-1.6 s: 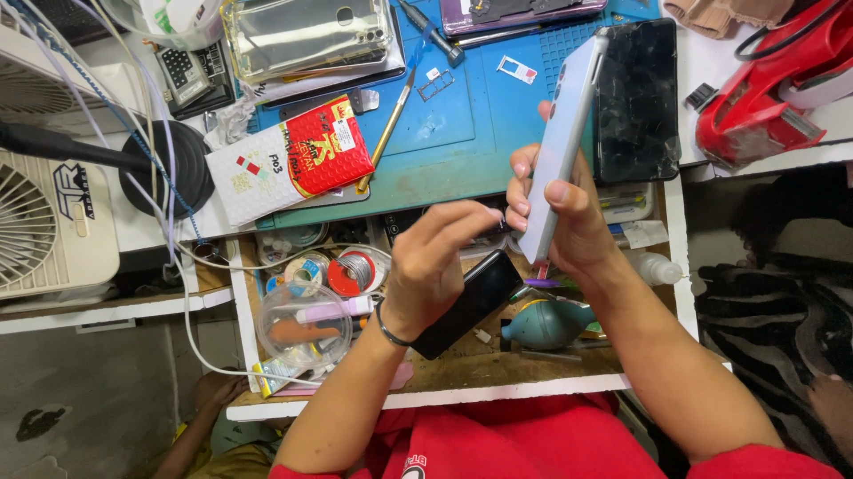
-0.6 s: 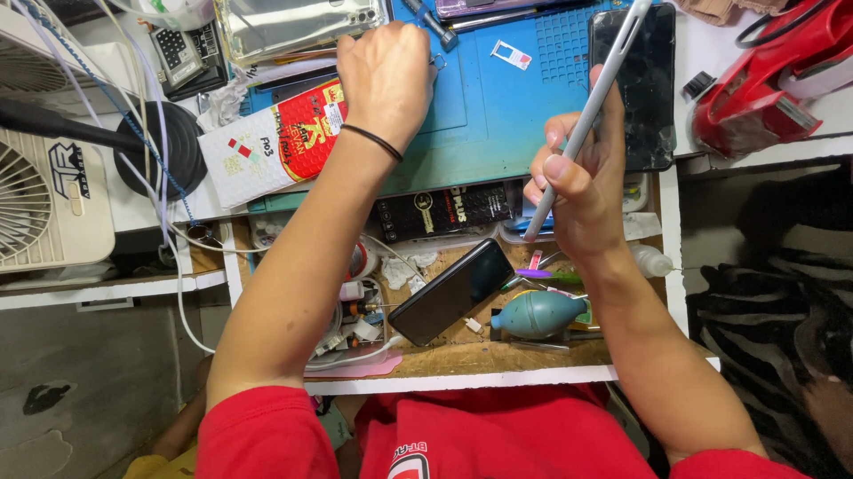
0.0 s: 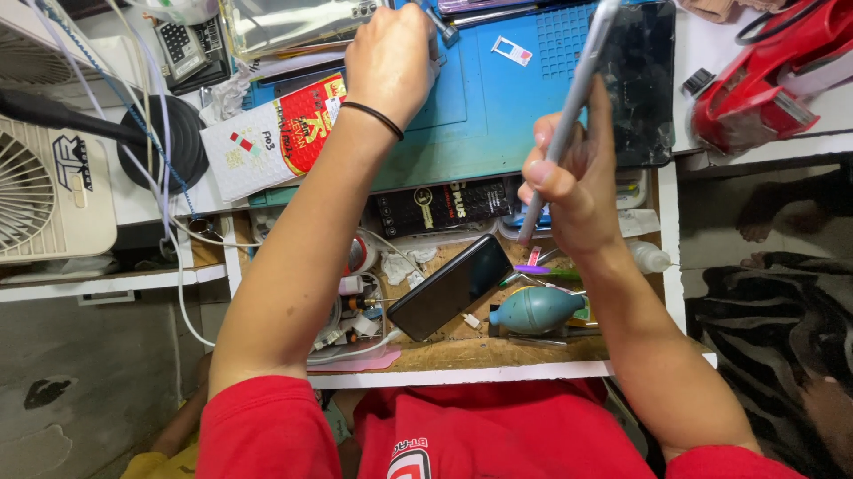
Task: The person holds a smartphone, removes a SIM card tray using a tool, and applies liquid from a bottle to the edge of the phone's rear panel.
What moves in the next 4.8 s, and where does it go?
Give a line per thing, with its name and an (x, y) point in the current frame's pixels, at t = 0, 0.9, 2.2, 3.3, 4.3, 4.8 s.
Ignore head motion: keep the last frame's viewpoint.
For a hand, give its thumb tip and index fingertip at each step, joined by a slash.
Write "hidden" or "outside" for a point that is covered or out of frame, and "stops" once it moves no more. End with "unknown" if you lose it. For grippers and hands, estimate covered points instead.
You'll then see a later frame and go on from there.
silver Samsung smartphone: (570, 117) (571, 161) (543, 184) (570, 145) (560, 153) (569, 153)
black SIM tray: (515, 60) (650, 61) stops
left hand: (415, 57)/(424, 56) (517, 75)/(523, 70) (580, 14)/(562, 11) (541, 229)/(544, 166) (544, 277)/(569, 266) (560, 286)/(579, 282)
right hand: (533, 163)/(584, 66) (602, 236)/(512, 120) (578, 272)/(487, 138) (562, 161)/(607, 78) (617, 157)/(496, 122) (632, 186)/(492, 130)

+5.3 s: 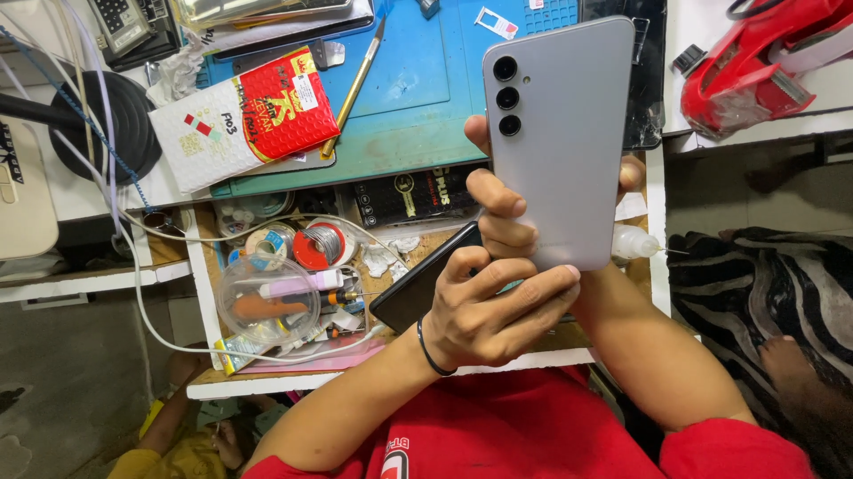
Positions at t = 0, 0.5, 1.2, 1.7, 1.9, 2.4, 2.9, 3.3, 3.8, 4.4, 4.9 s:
silver Samsung smartphone: (557, 146) (546, 135) (543, 141) (546, 146) (546, 146) (552, 148) (554, 149) (557, 149) (556, 148) (542, 125) (539, 131)
left hand: (556, 289)/(573, 285) (549, 274)/(562, 274) (543, 268)/(503, 255) (527, 258)/(502, 254) (521, 252)/(505, 256) (519, 264)/(499, 266) (521, 271)/(492, 270) (520, 269)/(496, 267) (533, 282)/(534, 268) (498, 252)/(488, 238) (520, 269)/(519, 259)
right hand: (626, 175)/(478, 134) (610, 140)/(476, 108) (598, 133)/(471, 104) (598, 136)/(474, 108) (604, 138)/(482, 109) (610, 146)/(490, 104) (612, 150)/(491, 107) (615, 150)/(493, 107) (586, 175)/(499, 102) (536, 178)/(528, 95) (566, 159)/(510, 99)

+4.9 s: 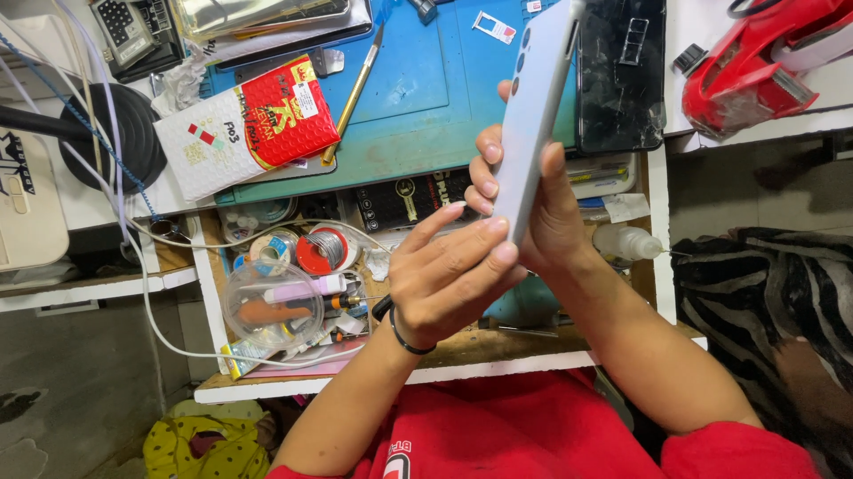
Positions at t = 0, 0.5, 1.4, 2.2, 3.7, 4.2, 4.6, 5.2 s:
silver Samsung smartphone: (533, 126) (561, 143) (556, 146) (616, 136) (568, 148) (562, 152) (562, 154) (514, 155)
left hand: (516, 265)/(514, 254) (550, 288)/(560, 287) (506, 249)/(523, 257) (487, 238)/(497, 212) (472, 255)/(473, 276) (469, 259)/(473, 282) (472, 256)/(470, 275) (484, 273)/(492, 200)
right hand: (560, 153)/(506, 95) (605, 110)/(488, 103) (625, 124)/(494, 103) (654, 162)/(584, 48) (590, 170)/(491, 93) (586, 173)/(487, 98) (585, 175)/(489, 98) (530, 178)/(539, 76)

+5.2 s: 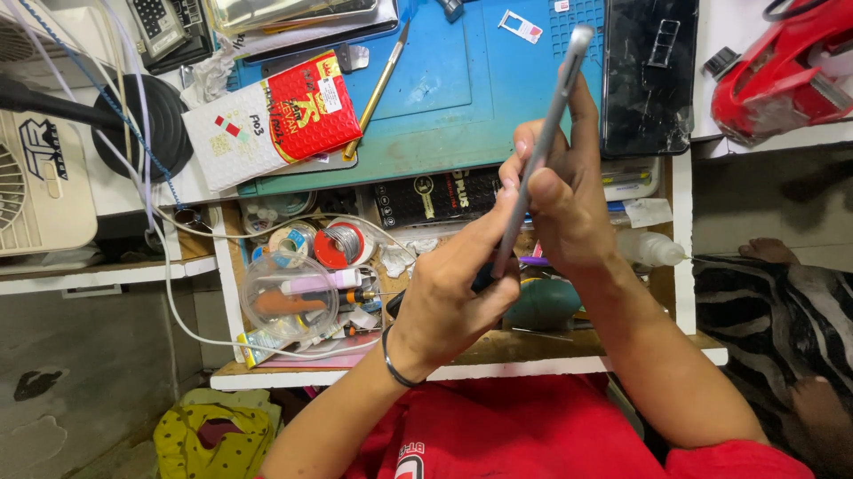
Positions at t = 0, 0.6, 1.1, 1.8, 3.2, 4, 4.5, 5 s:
silver Samsung smartphone: (540, 153) (505, 165) (503, 165) (469, 115) (500, 145) (541, 162) (543, 158) (509, 187)
left hand: (503, 271)/(515, 197) (464, 127)/(468, 77) (458, 127)/(465, 82) (429, 102)/(409, 41) (461, 110)/(478, 41) (479, 142)/(531, 39) (493, 232)/(464, 128) (437, 135)/(462, 108)
right hand: (556, 176)/(567, 75) (472, 207)/(532, 80) (469, 208)/(535, 78) (455, 207)/(520, 92) (462, 210)/(535, 76) (542, 167)/(553, 101) (548, 170)/(574, 103) (506, 198)/(528, 129)

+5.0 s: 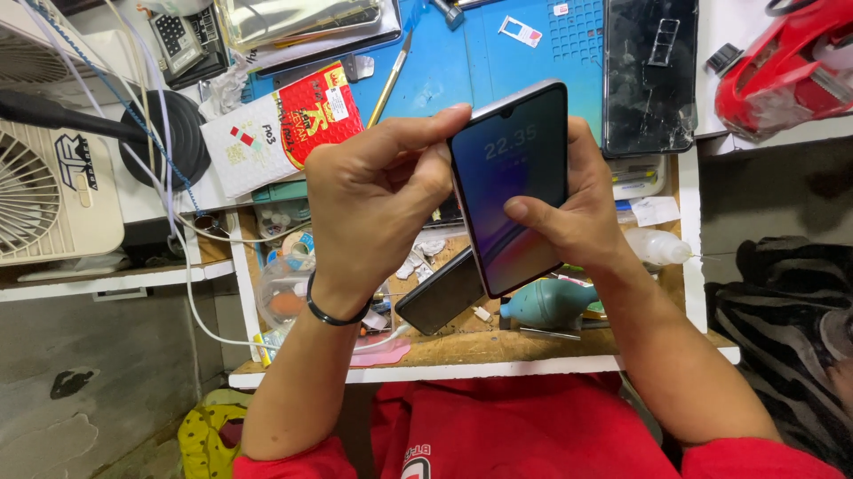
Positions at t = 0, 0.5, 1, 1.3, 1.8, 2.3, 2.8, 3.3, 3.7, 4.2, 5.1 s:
silver Samsung smartphone: (513, 189) (515, 189) (581, 135) (573, 150) (564, 148) (559, 143) (590, 122) (569, 138) (567, 141) (589, 130) (582, 139)
left hand: (438, 140)/(462, 113) (433, 158)/(455, 133) (499, 230)/(509, 175) (502, 259)/(518, 235) (494, 270)/(525, 242) (495, 273)/(515, 233) (515, 292)/(556, 281) (497, 253)/(508, 229) (493, 252)/(513, 238) (519, 248)/(512, 237) (487, 247)/(493, 227)
right hand: (511, 199)/(532, 131) (516, 210)/(539, 138) (573, 144)/(613, 74) (568, 158)/(603, 86) (562, 152)/(592, 83) (563, 141)/(591, 70) (614, 107)/(625, 44) (583, 127)/(605, 60) (579, 130)/(600, 64) (602, 115)/(630, 60) (598, 125)/(625, 73)

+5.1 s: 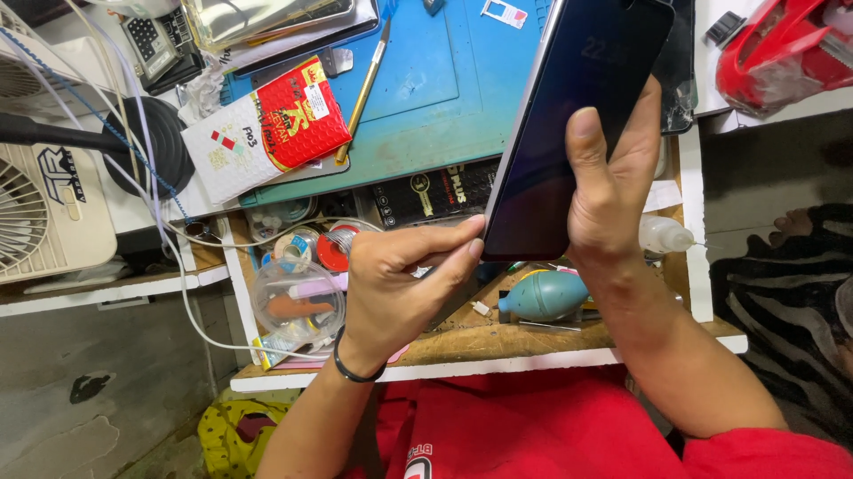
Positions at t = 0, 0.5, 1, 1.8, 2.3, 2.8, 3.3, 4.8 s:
silver Samsung smartphone: (570, 126) (566, 127) (567, 128) (523, 158) (481, 185) (484, 193) (504, 201) (536, 266)
left hand: (476, 244)/(481, 224) (473, 245)/(477, 227) (471, 242)/(476, 232) (452, 212)/(452, 213) (404, 142)/(408, 104) (398, 162)/(409, 135) (452, 261)/(459, 225) (479, 324)/(497, 299)
right hand: (586, 111)/(614, 51) (578, 115)/(608, 53) (573, 119)/(608, 59) (517, 162)/(553, 96) (481, 193)/(502, 125) (484, 222)/(497, 129) (454, 252)/(544, 136) (582, 242)/(586, 234)

